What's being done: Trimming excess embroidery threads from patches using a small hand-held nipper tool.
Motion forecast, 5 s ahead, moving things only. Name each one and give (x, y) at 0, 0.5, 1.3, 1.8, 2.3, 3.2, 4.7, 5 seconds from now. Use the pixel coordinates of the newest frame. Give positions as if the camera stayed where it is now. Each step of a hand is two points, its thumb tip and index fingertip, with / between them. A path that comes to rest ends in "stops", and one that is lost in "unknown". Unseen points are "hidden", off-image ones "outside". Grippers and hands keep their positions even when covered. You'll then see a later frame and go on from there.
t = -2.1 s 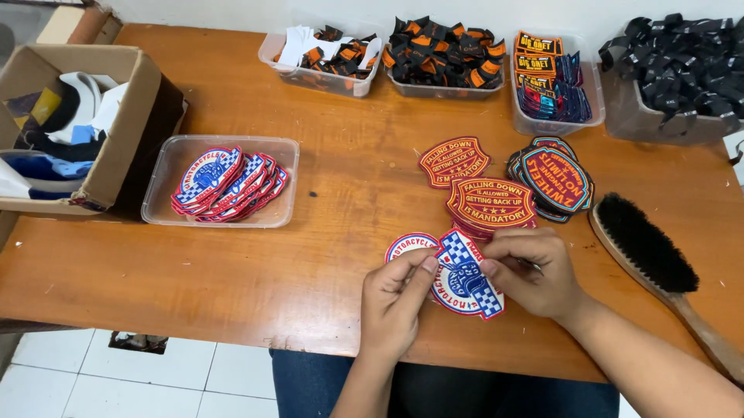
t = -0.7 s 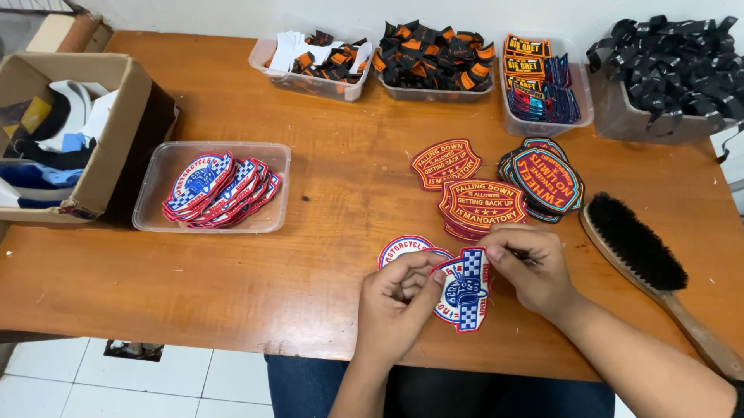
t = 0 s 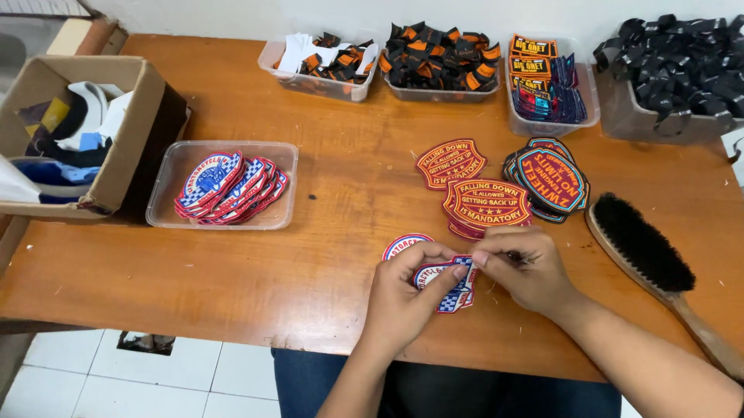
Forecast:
red, white and blue motorcycle patch: (449, 282) (488, 246) (446, 236) (452, 250) stops
small black thread nipper: (515, 258) (544, 208) (528, 205) (519, 211) (510, 203) (490, 197) stops
left hand: (462, 270)/(455, 263) (498, 224)/(486, 229) (465, 216)/(481, 214) (481, 230)/(484, 238) (462, 209)/(488, 214) (465, 218)/(494, 211) (468, 218)/(489, 218) (466, 218)/(490, 216)
right hand: (473, 253)/(478, 269) (509, 200)/(504, 215) (487, 197)/(483, 188) (478, 203)/(474, 213) (517, 200)/(493, 198) (490, 199)/(491, 188) (481, 204)/(485, 189) (484, 203)/(488, 190)

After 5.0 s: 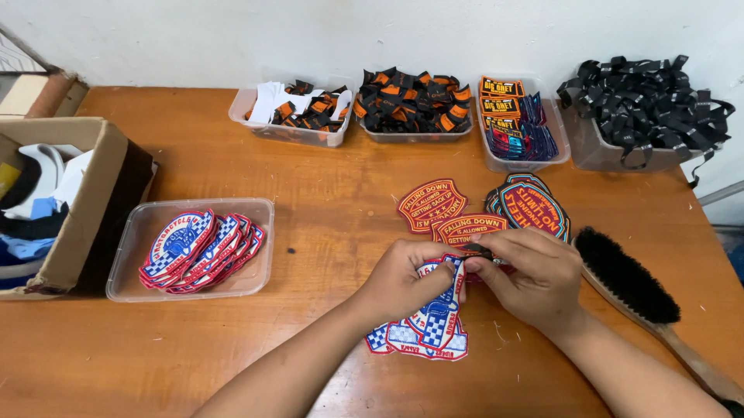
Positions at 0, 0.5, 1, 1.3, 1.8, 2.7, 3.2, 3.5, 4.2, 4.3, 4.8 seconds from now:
red, white and blue motorcycle patch: (437, 303) (446, 297) (447, 299) (444, 299) (440, 301) (437, 297) (438, 303) (454, 280) (461, 272) (460, 267) (453, 260)
small black thread nipper: (479, 250) (485, 248) (483, 250) (480, 251) (479, 253) (503, 256) (497, 267) (516, 252) (519, 250) (527, 244) (486, 276)
left hand: (453, 268)/(477, 264) (457, 260)/(483, 255) (460, 263)/(486, 251) (457, 266)/(481, 252) (457, 269)/(479, 261) (458, 234)/(469, 282) (435, 234)/(476, 293) (458, 258)/(467, 256) (456, 275)/(468, 250) (455, 272)/(466, 248) (456, 265)/(465, 238)
right hand: (469, 253)/(473, 239) (472, 248)/(479, 235) (472, 250)/(476, 238) (470, 249)/(472, 238) (466, 256)/(467, 241) (489, 255)/(479, 241) (455, 267)/(461, 259) (480, 241)/(478, 240) (471, 247)/(484, 228) (506, 244)/(492, 213) (466, 262)/(466, 285)

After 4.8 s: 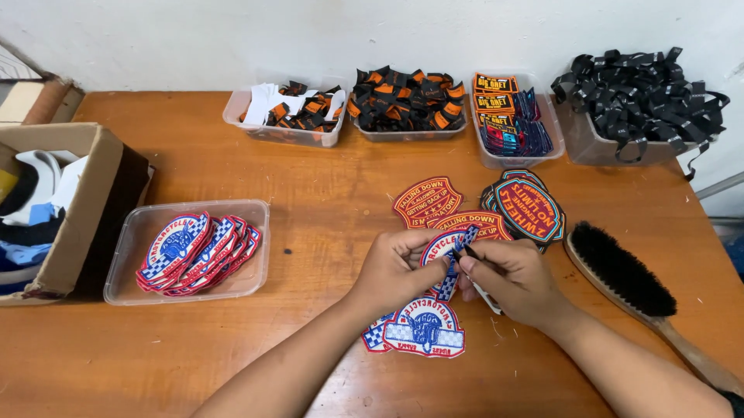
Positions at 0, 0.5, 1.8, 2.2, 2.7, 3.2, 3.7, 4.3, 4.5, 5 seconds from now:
small black thread nipper: (480, 273) (480, 259) (479, 258) (479, 257) (480, 257) (482, 258) (481, 259) (482, 259) (483, 260) (483, 265)
left hand: (451, 262)/(459, 235) (452, 269)/(462, 241) (449, 268)/(461, 243) (448, 269)/(460, 244) (448, 265)/(461, 242) (443, 249)/(457, 247) (442, 249)/(457, 246) (443, 247)/(460, 248) stops

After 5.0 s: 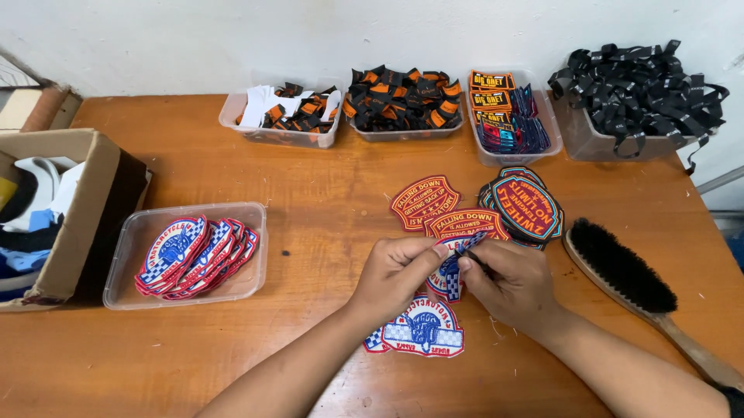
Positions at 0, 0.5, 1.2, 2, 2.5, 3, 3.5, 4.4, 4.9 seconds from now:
red, white and blue motorcycle patch: (449, 264) (449, 264) (450, 264) (459, 259) (455, 261) (455, 240) (464, 247) stops
small black thread nipper: (479, 264) (480, 265) (481, 267) (471, 267) (471, 269) (486, 246) (472, 253) stops
left hand: (442, 250)/(457, 250) (444, 253)/(461, 249) (443, 256)/(459, 253) (455, 262)/(473, 254) (454, 258)/(471, 252) (435, 243)/(444, 232) (455, 263)/(457, 255) stops
right hand: (467, 254)/(469, 276) (463, 254)/(469, 273) (467, 259)/(466, 276) (493, 248)/(470, 281) (486, 243)/(471, 284) (478, 265)/(484, 243) (471, 261)/(477, 243) stops

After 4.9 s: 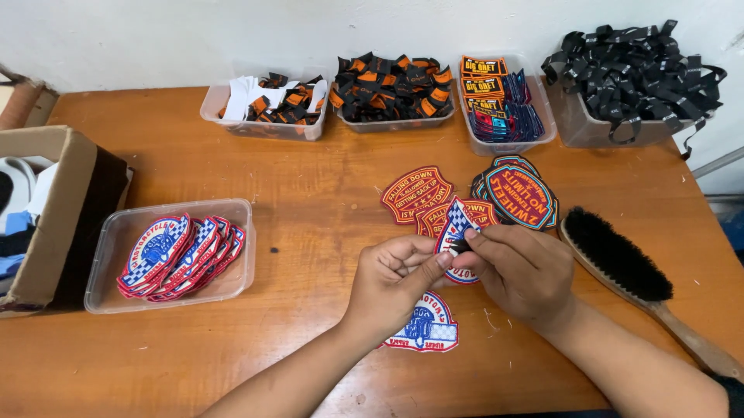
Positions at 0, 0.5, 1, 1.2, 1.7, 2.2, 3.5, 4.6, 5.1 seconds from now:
red, white and blue motorcycle patch: (457, 240) (458, 240) (458, 240) (458, 240) (449, 265) (460, 251) (442, 244) stops
small black thread nipper: (462, 246) (462, 246) (462, 246) (478, 245) (492, 240) (506, 230) (479, 245) stops
left hand: (447, 256)/(451, 248) (444, 259)/(449, 250) (450, 256)/(454, 247) (446, 252)/(451, 243) (442, 248)/(444, 245) (432, 251)/(442, 230) (433, 246)/(437, 233) stops
right hand: (462, 252)/(466, 232) (462, 253)/(465, 233) (458, 251)/(463, 234) (466, 256)/(472, 231) (466, 232)/(479, 251) (482, 215)/(477, 233) (452, 238)/(450, 239) stops

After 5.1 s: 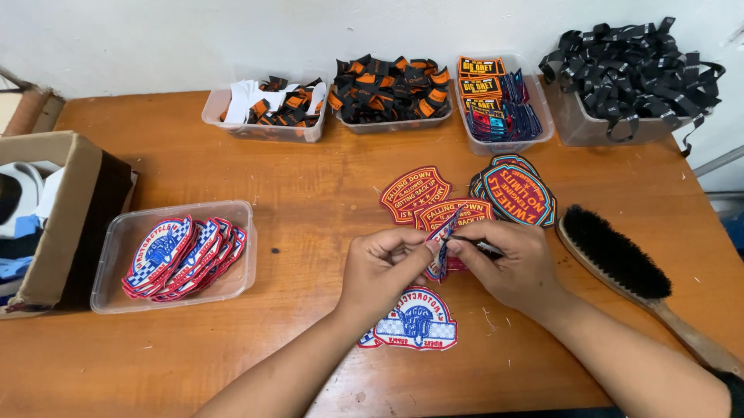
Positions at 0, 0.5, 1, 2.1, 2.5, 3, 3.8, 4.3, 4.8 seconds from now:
small black thread nipper: (479, 246) (478, 245) (476, 245) (479, 246) (479, 246) (478, 245) (476, 238) (468, 243) (463, 241)
right hand: (454, 237)/(452, 242) (454, 237)/(455, 243) (455, 236)/(454, 245) (453, 236)/(451, 245) (453, 236)/(450, 247) (454, 237)/(452, 246) (462, 232)/(457, 210) (457, 235)/(459, 235) (457, 238)/(460, 242)

